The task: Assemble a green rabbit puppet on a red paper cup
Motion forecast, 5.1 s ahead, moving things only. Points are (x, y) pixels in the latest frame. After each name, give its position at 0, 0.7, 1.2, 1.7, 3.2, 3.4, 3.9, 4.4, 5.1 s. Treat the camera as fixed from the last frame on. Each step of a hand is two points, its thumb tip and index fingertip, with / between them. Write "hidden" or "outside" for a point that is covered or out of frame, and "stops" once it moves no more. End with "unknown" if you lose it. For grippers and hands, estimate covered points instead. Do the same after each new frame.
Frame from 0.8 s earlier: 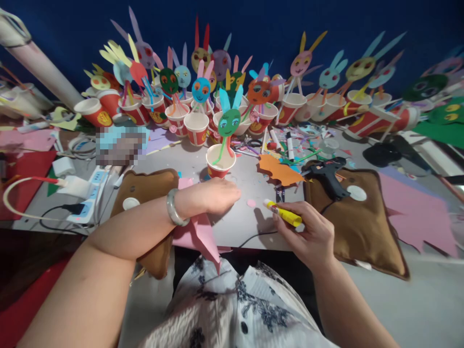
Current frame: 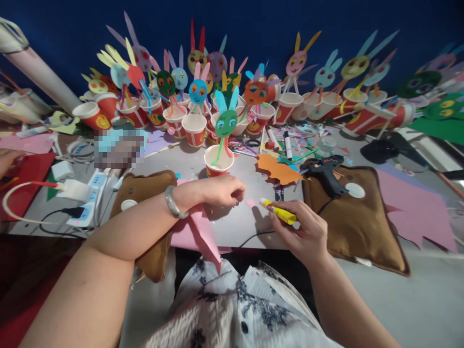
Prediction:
yellow glue tube: (282, 214) (281, 212) (284, 211) (283, 211) (269, 198) (269, 197) (273, 199) (266, 201) (259, 195)
left hand: (234, 201)/(239, 204) (234, 190)/(237, 195) (228, 188)/(233, 192) (238, 191)/(239, 198) (239, 223)/(245, 214) (240, 219)/(244, 216) (239, 221)/(247, 214) (233, 260)/(240, 222) (232, 265)/(239, 220)
right hand: (271, 212)/(272, 207) (272, 212)/(271, 205) (273, 210)/(273, 204) (273, 210)/(273, 205) (259, 197)/(263, 199) (258, 197)/(263, 198) (263, 196)/(267, 198) (255, 203)/(258, 201) (254, 202)/(254, 199)

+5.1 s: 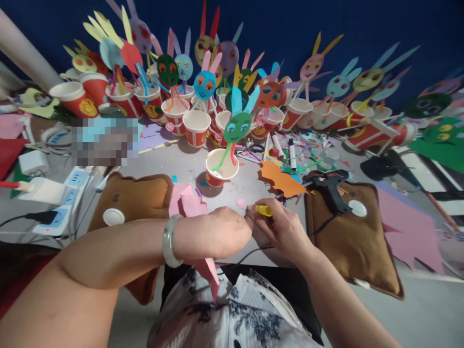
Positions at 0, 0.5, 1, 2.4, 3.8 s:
yellow glue tube: (262, 209) (272, 216) (268, 214) (273, 226) (273, 226)
left hand: (230, 287)/(239, 234) (237, 242)/(249, 226) unknown
right hand: (257, 216)/(257, 212) (259, 217)/(260, 213) (259, 217)/(260, 212) (267, 227)/(264, 219) (268, 227)/(263, 219)

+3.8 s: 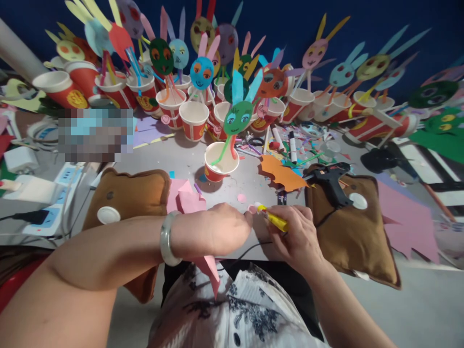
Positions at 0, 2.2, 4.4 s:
yellow glue tube: (274, 219) (271, 218) (258, 198)
left hand: (234, 268)/(245, 229) (234, 258)/(238, 233) (237, 271)/(241, 216)
right hand: (268, 221)/(264, 213) (265, 219)/(263, 213) (250, 200)/(253, 198)

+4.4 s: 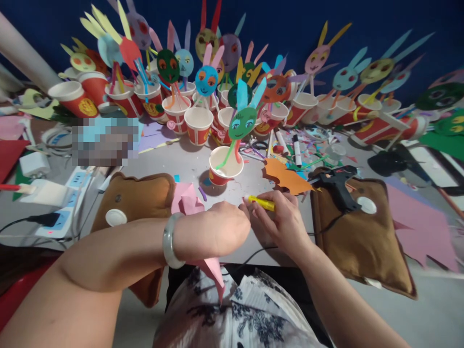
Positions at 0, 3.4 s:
left hand: (242, 277)/(246, 221) (225, 233)/(242, 216)

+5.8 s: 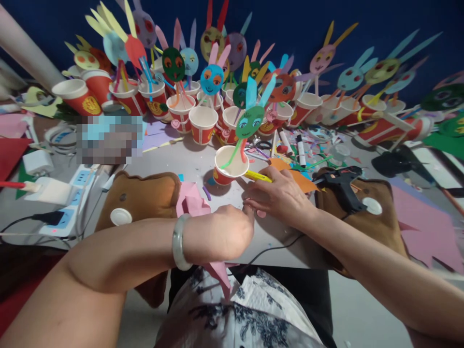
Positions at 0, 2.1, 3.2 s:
yellow glue tube: (259, 177) (268, 192) (266, 206)
right hand: (247, 199)/(248, 192) (260, 194)/(262, 194) (263, 210)/(264, 205)

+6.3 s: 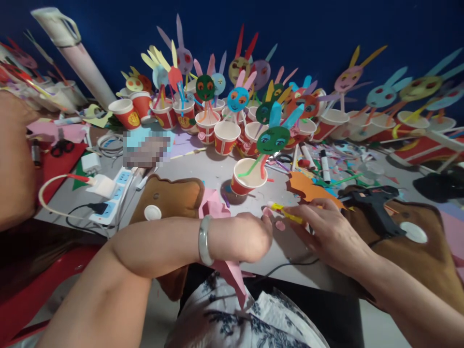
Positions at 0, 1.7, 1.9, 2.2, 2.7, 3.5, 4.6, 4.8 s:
yellow glue tube: (289, 215) (284, 214) (296, 202) (406, 200) (324, 181) (287, 169) (291, 174) (291, 174)
right hand: (287, 218)/(282, 215) (281, 215)/(281, 213) (291, 207)/(294, 204) (376, 202)/(377, 196) (302, 189)/(306, 189) (279, 177)/(280, 170) (288, 222)/(281, 222) (289, 223)/(283, 225)

